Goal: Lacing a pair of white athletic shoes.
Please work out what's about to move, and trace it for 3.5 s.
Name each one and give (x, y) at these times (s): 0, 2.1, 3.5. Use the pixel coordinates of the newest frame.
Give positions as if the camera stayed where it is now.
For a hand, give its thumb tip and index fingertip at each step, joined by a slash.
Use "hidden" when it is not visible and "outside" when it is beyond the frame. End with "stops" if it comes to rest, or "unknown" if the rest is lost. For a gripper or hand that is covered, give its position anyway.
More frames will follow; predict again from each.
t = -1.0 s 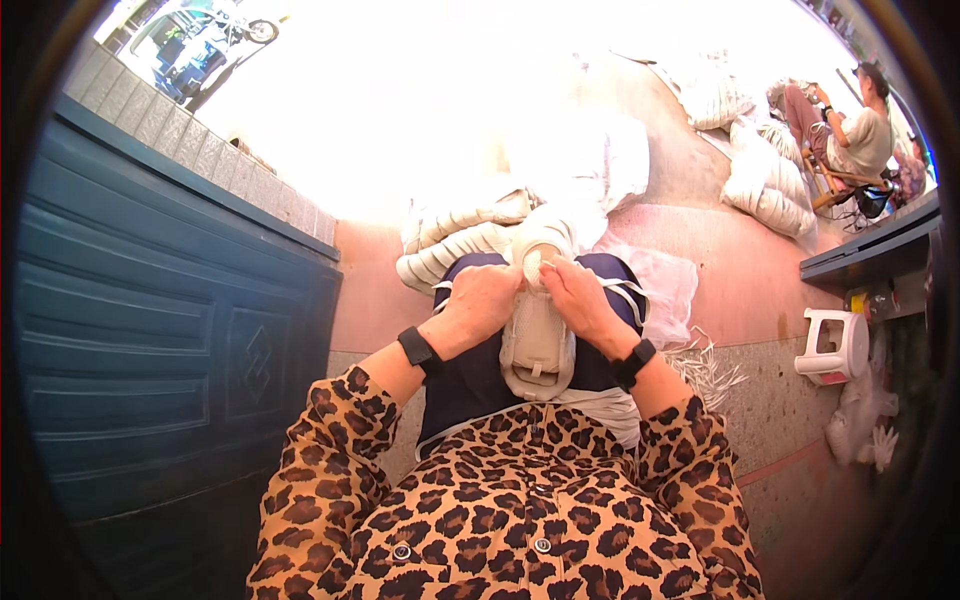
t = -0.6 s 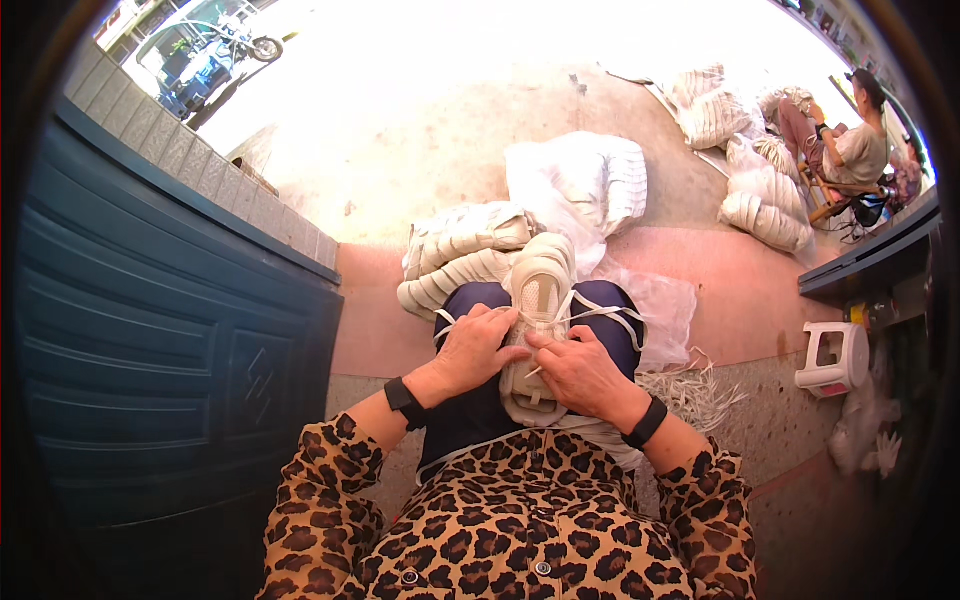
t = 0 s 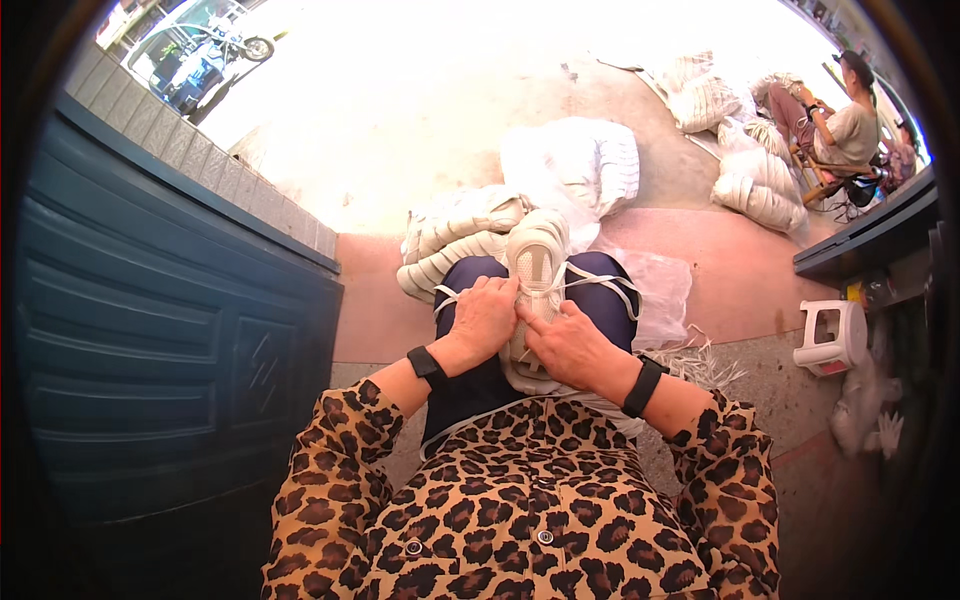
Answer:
left hand: (508, 305)/(515, 283) (532, 299)/(535, 290) (515, 283)/(510, 275)
right hand: (540, 346)/(540, 336) (565, 273)/(563, 288) (549, 275)/(533, 276)

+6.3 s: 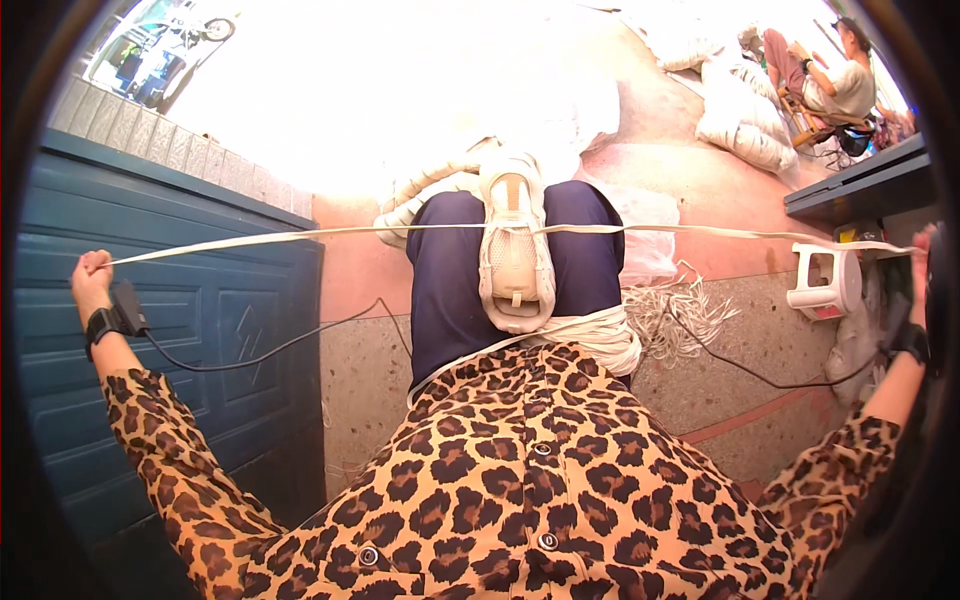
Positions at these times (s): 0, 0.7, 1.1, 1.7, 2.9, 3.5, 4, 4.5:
white shoelace: (514, 228) (513, 235) (511, 236) (512, 232) (513, 232) (525, 227) (545, 228) (554, 240)
left hand: (94, 237)/(92, 249) (466, 211)/(476, 220) (474, 229)/(473, 229) (482, 225)/(480, 227) (482, 250)/(479, 242) (513, 233)/(508, 231) (537, 189)/(536, 183) (503, 218)/(508, 214)
right hand: (916, 223)/(911, 214) (551, 229)/(554, 226) (544, 233)/(541, 222) (541, 230)/(550, 232) (549, 249)/(551, 238) (542, 251)/(539, 248) (624, 220)/(609, 202) (910, 237)/(908, 237)

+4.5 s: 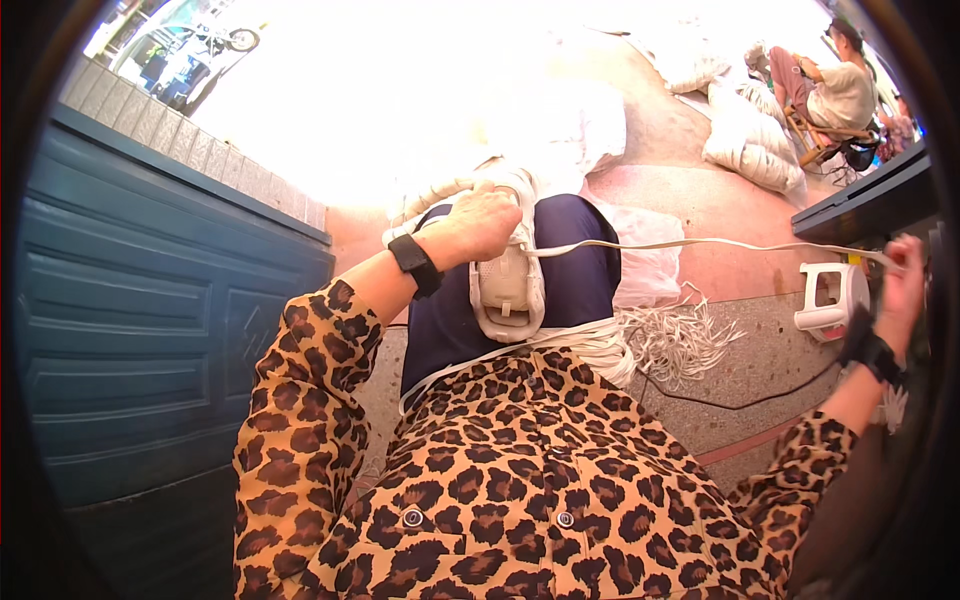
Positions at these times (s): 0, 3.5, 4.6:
white shoelace: (543, 252) (514, 237) (514, 243)
left hand: (495, 230)/(500, 227) (129, 213)/(131, 226) (469, 256)/(466, 253)
right hand: (909, 237)/(908, 238) (922, 300)/(920, 298) (835, 296)/(832, 291)

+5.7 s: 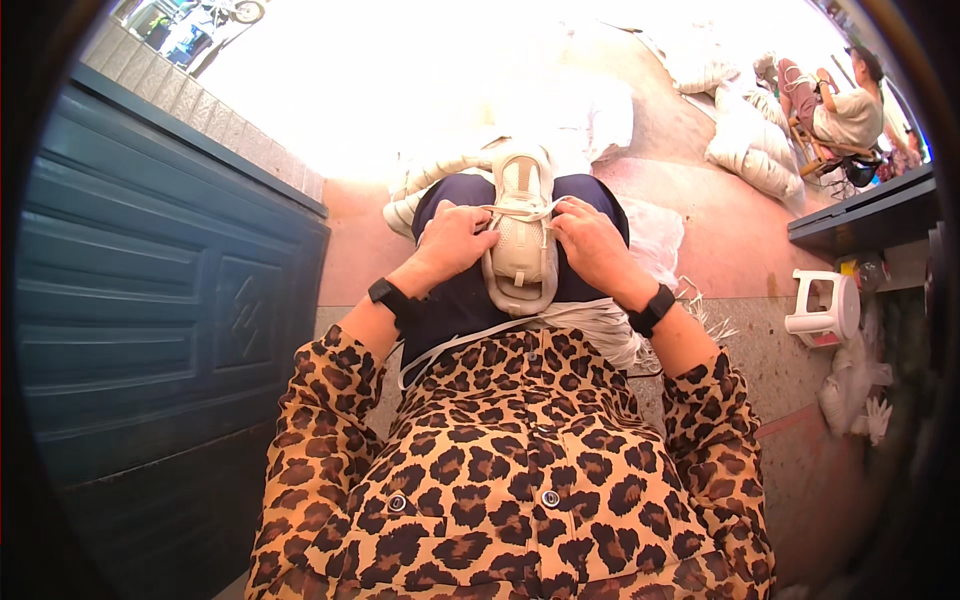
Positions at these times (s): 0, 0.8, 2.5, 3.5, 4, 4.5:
left hand: (495, 237)/(484, 226) (534, 175)/(536, 164) (507, 176)/(513, 153) (485, 201)/(490, 198) (541, 195)/(542, 182) (193, 145)/(195, 157)
right hand: (558, 230)/(557, 229) (553, 234)/(551, 231) (918, 251)/(916, 249) (502, 229)/(513, 230) unknown

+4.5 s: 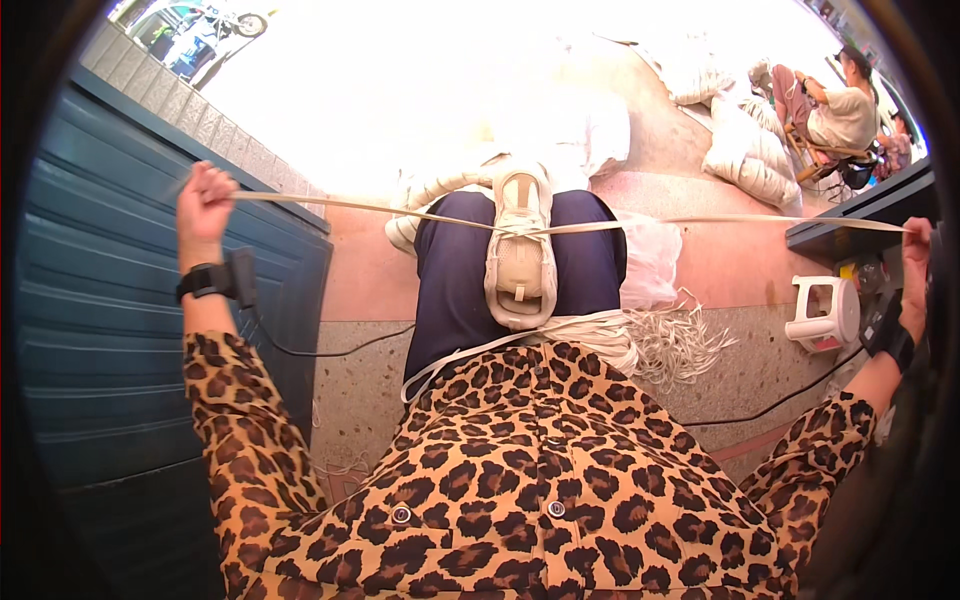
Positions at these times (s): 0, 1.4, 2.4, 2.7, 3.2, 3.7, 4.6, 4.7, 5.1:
white athletic shoe: (521, 247) (519, 249) (520, 247) (525, 247) (523, 249) (525, 246) (516, 227) (519, 227) (524, 244)
left hand: (198, 160)/(200, 173) (477, 242)/(474, 242) (485, 255)/(483, 245) (517, 251)/(513, 239) (523, 221)/(511, 218) (504, 219)/(510, 216) (472, 233)/(471, 233) stops

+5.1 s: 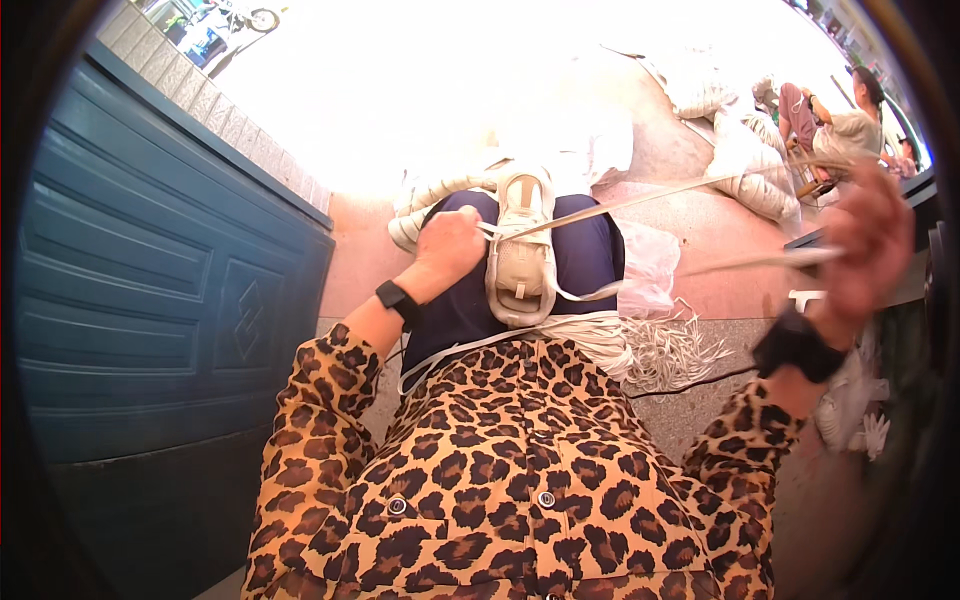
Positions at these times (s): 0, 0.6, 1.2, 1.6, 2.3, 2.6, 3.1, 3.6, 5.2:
left hand: (470, 227)/(465, 229) (507, 189)/(506, 218) (313, 151)/(322, 131) (504, 250)/(501, 248) (503, 256)/(501, 258) (501, 251)/(494, 253) (513, 250)/(508, 250) (511, 255)/(507, 240) (500, 231)/(504, 225)
right hand: (889, 187)/(891, 211) (869, 147)/(865, 147) (550, 277)/(562, 285) (552, 287)/(563, 290) (533, 263)/(533, 248) (540, 263)/(534, 246) (534, 259)/(535, 243) (540, 252)/(538, 241) (525, 261)/(517, 246)

